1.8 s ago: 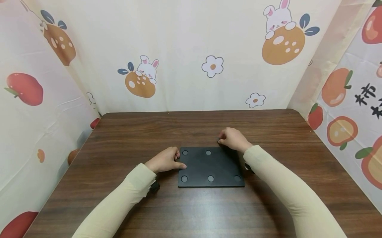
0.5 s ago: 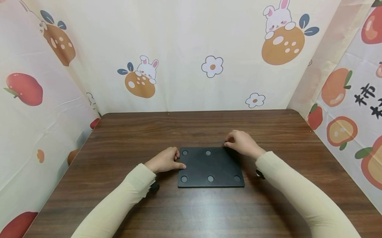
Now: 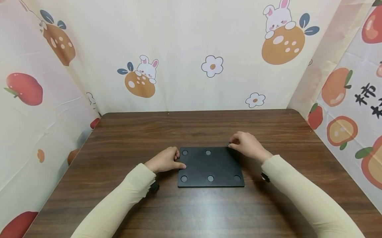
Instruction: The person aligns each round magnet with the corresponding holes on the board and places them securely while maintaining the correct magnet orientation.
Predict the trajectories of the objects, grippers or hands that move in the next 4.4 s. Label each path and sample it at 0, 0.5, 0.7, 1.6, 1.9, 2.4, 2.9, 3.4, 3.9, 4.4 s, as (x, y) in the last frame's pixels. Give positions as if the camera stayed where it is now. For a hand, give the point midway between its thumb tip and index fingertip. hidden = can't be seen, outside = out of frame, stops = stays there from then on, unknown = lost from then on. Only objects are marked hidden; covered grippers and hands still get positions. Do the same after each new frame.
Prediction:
right hand: (231, 146) (233, 148) (233, 149) (233, 153) stops

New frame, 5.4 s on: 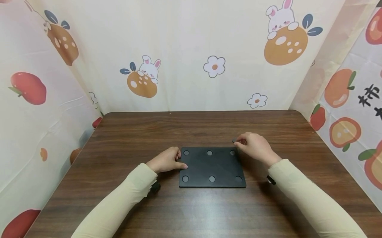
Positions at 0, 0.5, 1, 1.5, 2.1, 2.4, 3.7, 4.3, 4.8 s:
right hand: (237, 144) (241, 138) (241, 138) (237, 139) (236, 142) (236, 142) (237, 143) stops

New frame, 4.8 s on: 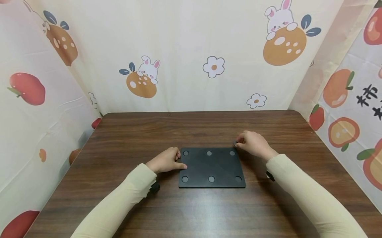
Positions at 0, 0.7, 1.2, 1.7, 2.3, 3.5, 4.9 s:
small round dark magnet: (236, 145) (236, 149) (237, 155) (237, 160) (236, 166) (237, 177) (238, 178)
right hand: (238, 145) (238, 151) (238, 157) (239, 162) (238, 169) (238, 180) (240, 181)

